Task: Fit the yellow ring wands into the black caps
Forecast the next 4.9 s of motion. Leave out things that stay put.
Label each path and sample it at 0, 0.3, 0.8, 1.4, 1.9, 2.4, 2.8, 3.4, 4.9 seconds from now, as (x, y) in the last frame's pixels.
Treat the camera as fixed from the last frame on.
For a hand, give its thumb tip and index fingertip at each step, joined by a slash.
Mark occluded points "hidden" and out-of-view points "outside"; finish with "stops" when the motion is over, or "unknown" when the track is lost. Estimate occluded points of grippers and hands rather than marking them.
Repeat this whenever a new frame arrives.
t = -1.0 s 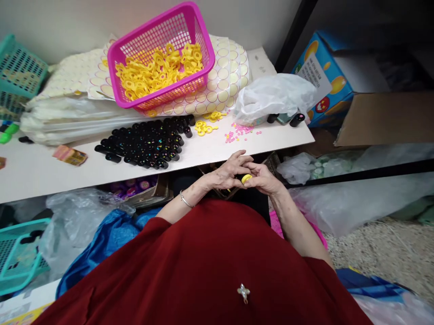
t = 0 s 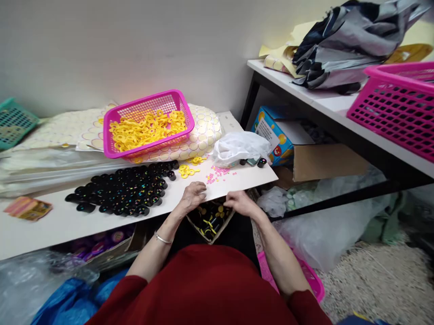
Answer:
black cap: (262, 162) (262, 161) (217, 187) (200, 186) (201, 187) (197, 189) (200, 187) (201, 188) (221, 205)
yellow ring wand: hidden hidden hidden hidden hidden (198, 184) (204, 184) (203, 184) (223, 203)
left hand: (204, 194)/(207, 191) (208, 195)/(211, 192) (213, 195)/(213, 185) (204, 191)/(203, 184) (206, 191)/(203, 183) (195, 179)/(197, 180) (198, 180)/(200, 181) (200, 181)/(203, 186) (225, 205)/(225, 202)
right hand: (227, 199)/(228, 200) (258, 162)/(263, 158) (214, 189)/(217, 182) (208, 174)/(206, 176) (204, 169)/(202, 171) (201, 186)/(203, 188) (201, 186)/(204, 185) (201, 186)/(203, 187) (226, 201)/(219, 197)

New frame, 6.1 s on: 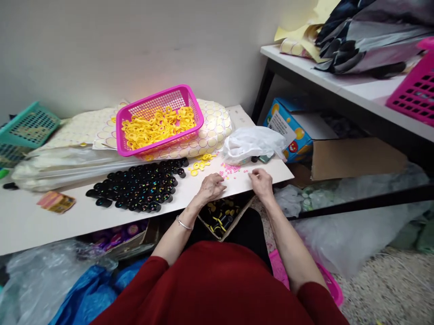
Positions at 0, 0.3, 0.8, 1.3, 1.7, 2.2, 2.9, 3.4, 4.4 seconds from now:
black cap: (254, 159) (255, 157) (223, 186) (209, 184) (208, 184) (202, 188) (208, 186) (206, 186) (209, 188)
left hand: (224, 187)/(225, 185) (226, 191)/(226, 191) (225, 193)/(224, 185) (211, 189)/(210, 183) (211, 189)/(209, 181) (200, 183)/(204, 183) (200, 181)/(201, 181) (206, 178)/(208, 181) (206, 180)/(208, 181)
right hand: (248, 174)/(248, 176) (253, 158)/(254, 155) (219, 189)/(221, 186) (209, 166)/(209, 167) (212, 169)/(214, 171) (203, 186)/(208, 185) (206, 186)/(205, 180) stops

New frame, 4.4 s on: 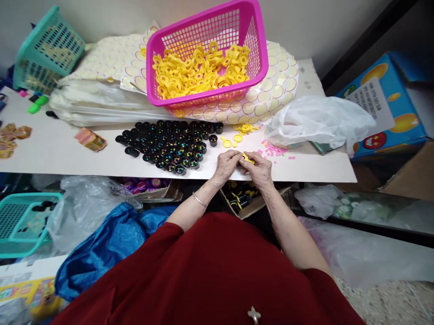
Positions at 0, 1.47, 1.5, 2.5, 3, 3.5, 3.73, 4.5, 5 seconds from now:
yellow ring wand: (248, 159) (278, 207) (278, 209) (264, 210) (250, 195) hidden hidden hidden hidden
black cap: (213, 140) (213, 140) (213, 140) (213, 140) (213, 140) (213, 140) (213, 137) (226, 146) (254, 165)
left hand: (242, 154)/(244, 156) (281, 214)/(275, 215) (281, 215)/(276, 215) (259, 211)/(259, 210) (249, 202)/(252, 195) (202, 160)/(200, 154) (212, 147)/(210, 142) (226, 151)/(229, 148) (255, 171)/(258, 160)
right hand: (240, 160)/(241, 153) (274, 214)/(272, 193) (274, 214)/(273, 194) (258, 215)/(256, 203) (241, 197)/(242, 190) (248, 188)/(250, 184) (249, 189)/(249, 189) (265, 160)/(261, 160) (269, 169)/(265, 170)

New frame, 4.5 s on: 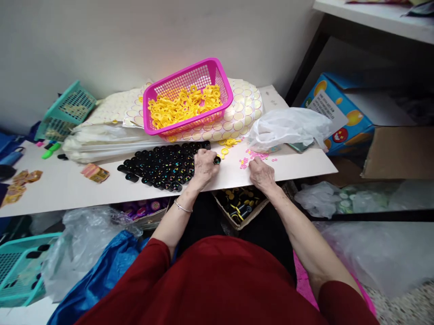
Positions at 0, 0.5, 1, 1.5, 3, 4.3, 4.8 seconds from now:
black cap: (216, 160) (244, 173) (245, 174) (241, 173) stops
yellow ring wand: (224, 151) (224, 151) (224, 151) (224, 151) (253, 166) hidden hidden
left hand: (216, 163)/(219, 161) (245, 178)/(246, 167) (249, 181)/(249, 171) (240, 178)/(245, 171) (228, 174)/(230, 167) (246, 178)/(244, 172) (246, 178)/(245, 172)
right hand: (253, 167)/(249, 168) (257, 174)/(254, 175) (256, 174)/(253, 176) (249, 162)/(248, 164) (254, 165)/(253, 162) (244, 168)/(242, 171) (245, 169)/(244, 173)

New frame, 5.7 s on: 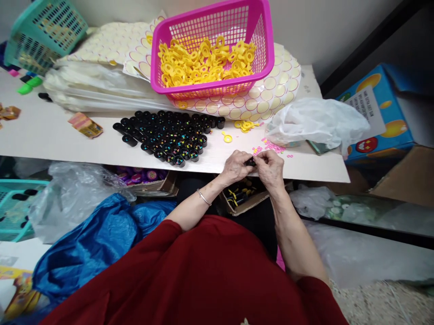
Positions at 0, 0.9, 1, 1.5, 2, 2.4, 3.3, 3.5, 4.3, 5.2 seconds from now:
left hand: (253, 167)/(253, 163) (254, 167)/(254, 162) (253, 166)/(252, 164) (255, 155)/(254, 155) (259, 154)/(253, 160) (259, 153)/(253, 159) (256, 153)/(252, 160) (255, 153)/(253, 160) (258, 157)/(258, 156) (259, 153)/(256, 159)

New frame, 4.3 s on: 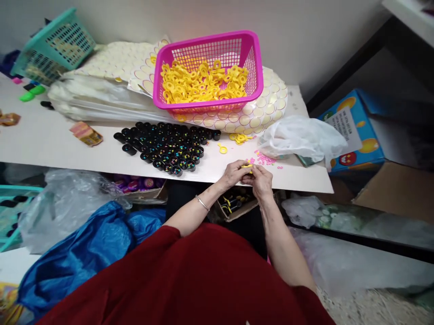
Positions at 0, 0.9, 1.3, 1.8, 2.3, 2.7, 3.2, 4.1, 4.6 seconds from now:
black cap: (248, 172) (250, 173) (249, 172) (248, 174) (247, 176) (251, 181) (262, 227) (259, 236) (256, 237)
yellow ring wand: (248, 166) (252, 169) (252, 170) (250, 172) (248, 174) (259, 178) (268, 227) (266, 236) (263, 236)
left hand: (250, 169)/(250, 168) (251, 165)/(248, 170) (250, 165)/(248, 171) (250, 165)/(247, 171) (249, 166)/(248, 171) (253, 190)/(255, 178) (267, 228)/(269, 225) (260, 244)/(262, 243) (256, 245)/(256, 242)
right hand: (250, 164)/(249, 167) (245, 171)/(248, 167) (245, 171)/(246, 166) (250, 162)/(248, 166) (248, 166)/(247, 168) (259, 180)/(257, 177) (260, 231)/(265, 209) (263, 244)/(254, 225) (258, 243)/(251, 226)

